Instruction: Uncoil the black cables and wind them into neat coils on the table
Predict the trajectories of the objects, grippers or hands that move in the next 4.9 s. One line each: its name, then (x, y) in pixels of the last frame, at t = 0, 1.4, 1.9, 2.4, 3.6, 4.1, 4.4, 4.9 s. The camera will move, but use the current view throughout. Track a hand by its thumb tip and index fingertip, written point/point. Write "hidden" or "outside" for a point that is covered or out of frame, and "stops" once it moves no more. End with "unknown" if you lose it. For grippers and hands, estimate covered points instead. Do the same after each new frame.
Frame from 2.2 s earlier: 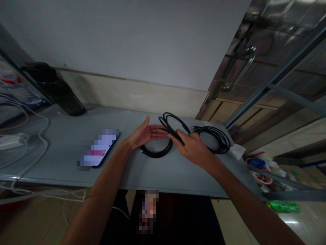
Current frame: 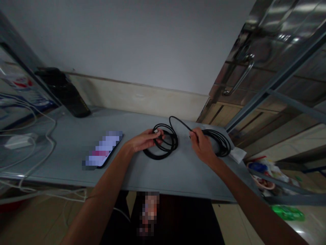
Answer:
black cable: (169, 135) (172, 129) (223, 103) (196, 127) (157, 135) (159, 136) (158, 138) (158, 139)
left hand: (160, 133)/(162, 134) (159, 129)/(160, 129) (144, 116)/(145, 117) (146, 118)/(147, 118) (154, 128)/(150, 119) (157, 130)/(156, 122) (157, 133)/(156, 123) (158, 134)/(158, 127)
right hand: (190, 132)/(189, 136) (199, 119)/(198, 127) unknown

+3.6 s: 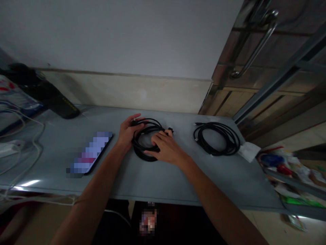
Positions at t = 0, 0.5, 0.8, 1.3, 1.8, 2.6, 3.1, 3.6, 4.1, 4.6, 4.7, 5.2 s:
black cable: (151, 133) (152, 135) (151, 137) (152, 138) (151, 137) (152, 141) (151, 142) stops
black cable: (217, 139) (217, 139) (217, 139) (217, 139) (217, 139) (217, 139) (217, 139) (217, 139) (217, 139) (217, 139) (212, 138) (223, 134)
left hand: (145, 126)/(141, 115) (149, 128)/(148, 119) (150, 132)/(148, 119) (151, 132)/(151, 124) (150, 129)/(148, 121) (151, 130)/(151, 124) (147, 123)/(148, 120) (146, 127)/(146, 121) (141, 119)/(141, 118) (139, 117)/(140, 117) stops
right hand: (143, 152)/(153, 146) (140, 158)/(152, 149) (141, 174)/(150, 152) (141, 163)/(148, 152) (159, 133)/(164, 123) (163, 134)/(162, 128) (161, 135)/(159, 127) (158, 136)/(156, 127) (160, 132)/(159, 127) (195, 130)/(199, 124) (201, 137)/(210, 129) (214, 142)/(216, 140)

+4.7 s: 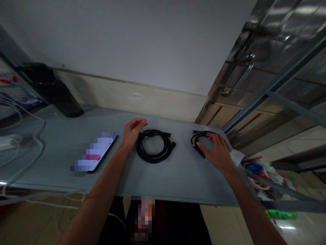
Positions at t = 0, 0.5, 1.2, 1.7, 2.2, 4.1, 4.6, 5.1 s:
black cable: (208, 144) (216, 141) (250, 102) (163, 113) (158, 121) (203, 98) (169, 124) (160, 132)
left hand: (146, 121)/(146, 122) (145, 121)/(146, 123) (140, 119)/(142, 121) (143, 122)/(150, 122) (144, 122)/(147, 137) (151, 129)/(143, 137) stops
right hand: (198, 143)/(206, 136) (208, 147)/(210, 146) (257, 105)/(259, 107) (162, 115)/(167, 115) (159, 120)/(163, 120) unknown

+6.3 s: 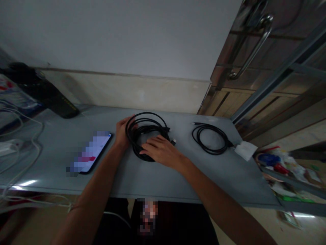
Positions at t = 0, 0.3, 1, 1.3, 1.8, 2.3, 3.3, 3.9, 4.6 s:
black cable: (147, 131) (147, 135) (150, 140) (150, 141) (150, 140) (148, 137) (149, 136) stops
right hand: (139, 154)/(144, 150) (139, 157)/(144, 154) (148, 157)/(148, 157) (141, 157)/(145, 154) (143, 158)/(144, 154) (142, 157)/(148, 151) (142, 159)/(147, 148) (142, 155)/(145, 143) (156, 133)/(163, 122)

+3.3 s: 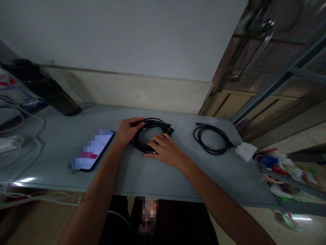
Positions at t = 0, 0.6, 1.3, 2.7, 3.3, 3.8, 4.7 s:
black cable: (212, 139) (212, 139) (212, 139) (206, 146) (196, 164) (199, 171) (214, 175)
left hand: (147, 123)/(146, 119) (145, 122)/(145, 119) (143, 117)/(145, 119) (125, 111)/(131, 115) (186, 148)/(192, 140) (191, 148)/(194, 148) (177, 144)/(176, 141)
right hand: (144, 158)/(149, 147) (144, 154)/(147, 141) (158, 132)/(165, 121) (194, 153)/(196, 155) (209, 156)/(212, 151) (213, 162)/(212, 162) (263, 163)/(246, 166)

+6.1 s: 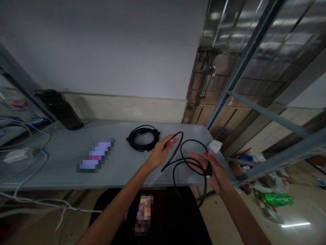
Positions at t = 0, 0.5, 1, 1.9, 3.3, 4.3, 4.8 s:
black cable: (190, 167) (204, 164) (202, 166) (195, 169) (151, 134) (137, 129) (136, 126)
left hand: (175, 140)/(178, 135) (188, 141)/(190, 141) (187, 146)/(191, 141) (197, 155)/(195, 153) (149, 126)/(149, 123) (134, 131)/(140, 124) (134, 133)/(139, 126)
right hand: (208, 151)/(204, 159) (213, 153)/(209, 158) (211, 152)/(206, 160) (200, 152)/(203, 162) (161, 125)/(158, 132) (160, 125)/(157, 121) (151, 129)/(153, 123)

